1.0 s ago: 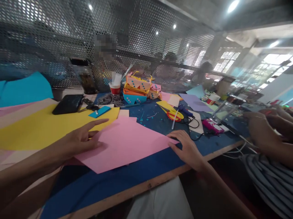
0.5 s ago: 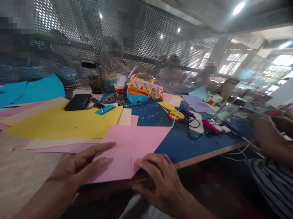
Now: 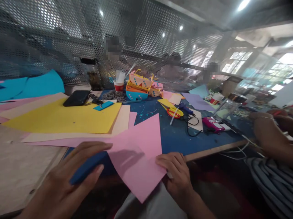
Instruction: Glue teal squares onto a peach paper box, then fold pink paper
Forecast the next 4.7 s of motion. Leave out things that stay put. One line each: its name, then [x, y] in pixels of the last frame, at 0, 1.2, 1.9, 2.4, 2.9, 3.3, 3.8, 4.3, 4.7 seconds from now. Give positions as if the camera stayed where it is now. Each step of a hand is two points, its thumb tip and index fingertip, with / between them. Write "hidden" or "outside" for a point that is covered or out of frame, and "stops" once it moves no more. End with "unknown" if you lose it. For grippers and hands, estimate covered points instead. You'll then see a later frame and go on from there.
pink paper sheet with a pointed corner: [140, 155] [157, 150] [157, 154] [155, 147] [151, 149] [151, 146] [154, 149] [155, 150] [153, 142]
right hand: [163, 167]/[157, 164] [189, 158]/[184, 153] [187, 155]/[180, 149] [189, 154]/[181, 147] [189, 152]/[184, 146] [188, 150]/[184, 147] [189, 152]/[184, 149] [188, 150]/[185, 149] [186, 150]/[185, 149]

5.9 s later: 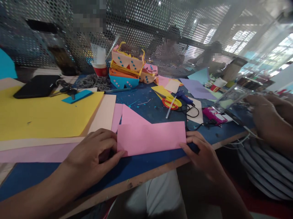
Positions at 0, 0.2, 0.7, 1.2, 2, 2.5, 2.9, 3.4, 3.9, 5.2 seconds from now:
left hand: [123, 150]/[116, 156] [123, 150]/[115, 155] [121, 150]/[117, 150] [127, 177]/[136, 173] [140, 208]/[155, 160] [140, 206]/[155, 160] [139, 205]/[156, 160] [140, 205]/[156, 160] [139, 202]/[156, 159] [141, 197]/[155, 160]
right hand: [181, 144]/[183, 145] [181, 143]/[183, 145] [180, 142]/[184, 146] [180, 143]/[184, 146] [180, 143]/[183, 145] [181, 142]/[184, 145] [181, 142]/[183, 145] [182, 142]/[185, 146] [182, 142]/[185, 146] [162, 147]/[169, 130]

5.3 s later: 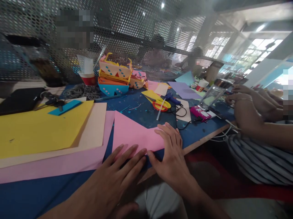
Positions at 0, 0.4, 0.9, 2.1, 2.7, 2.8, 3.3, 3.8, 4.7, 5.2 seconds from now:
left hand: [139, 199]/[149, 159] [142, 209]/[149, 161] [144, 209]/[152, 159] [144, 197]/[152, 156] [150, 200]/[152, 157] [148, 199]/[150, 156] [131, 195]/[139, 157] [110, 194]/[120, 162] [126, 194]/[135, 159] [128, 194]/[137, 159]
right hand: [152, 148]/[155, 131] [152, 149]/[150, 132] [163, 148]/[157, 129] [177, 144]/[171, 146] [177, 145]/[170, 147] [177, 145]/[170, 147] [177, 145]/[171, 147] [177, 145]/[170, 147] [146, 158]/[136, 159] [159, 155]/[150, 158]

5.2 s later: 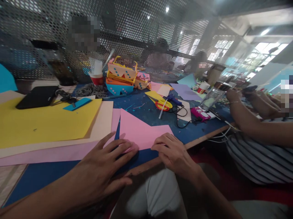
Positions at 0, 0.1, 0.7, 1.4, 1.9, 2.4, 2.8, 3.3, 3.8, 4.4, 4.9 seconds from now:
left hand: [133, 180]/[141, 151] [134, 175]/[141, 150] [143, 144]/[141, 145] [139, 146]/[141, 139] [132, 147]/[140, 140] [125, 147]/[140, 140] [130, 149]/[141, 141] [126, 150]/[141, 141] [125, 141]/[138, 137] [128, 123]/[133, 116] [129, 121]/[136, 116]
right hand: [160, 149]/[152, 151] [163, 147]/[156, 149] [152, 145]/[151, 143] [161, 146]/[156, 141] [170, 144]/[163, 141] [176, 143]/[166, 139] [180, 144]/[166, 137] [178, 141]/[168, 136] [176, 136]/[171, 129] [165, 139]/[165, 127] [173, 136]/[172, 127]

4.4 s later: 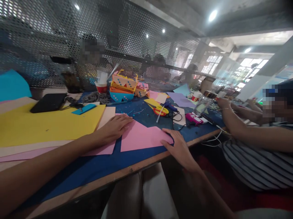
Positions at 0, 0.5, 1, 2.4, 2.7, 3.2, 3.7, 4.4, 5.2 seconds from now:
pink paper sheet with a pointed corner: [141, 136] [146, 136] [150, 135] [149, 145] [158, 143] stops
left hand: [129, 126]/[134, 120] [130, 124]/[136, 120] [139, 121]/[141, 119] [123, 129]/[122, 129] [127, 140]/[132, 138] [129, 146]/[129, 144] [129, 149]/[129, 145] stops
right hand: [162, 140]/[162, 130] [169, 137]/[168, 129] [176, 130]/[178, 121] [134, 128]/[136, 132] [141, 128]/[143, 131] [130, 130]/[130, 129] [128, 131]/[130, 129] [130, 130]/[130, 129] [133, 132]/[130, 127]

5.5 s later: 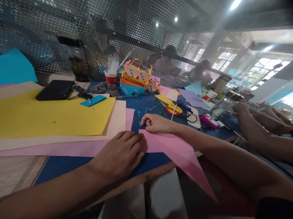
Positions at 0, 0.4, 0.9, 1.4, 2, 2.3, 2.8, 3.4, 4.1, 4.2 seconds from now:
right hand: [148, 131]/[143, 126] [151, 131]/[143, 126] [153, 130]/[144, 127] [156, 129]/[146, 128] [155, 131]/[150, 126] [158, 131]/[151, 126] [162, 131]/[152, 127] [167, 131]/[158, 127] [170, 131]/[163, 127] [170, 131]/[164, 127]

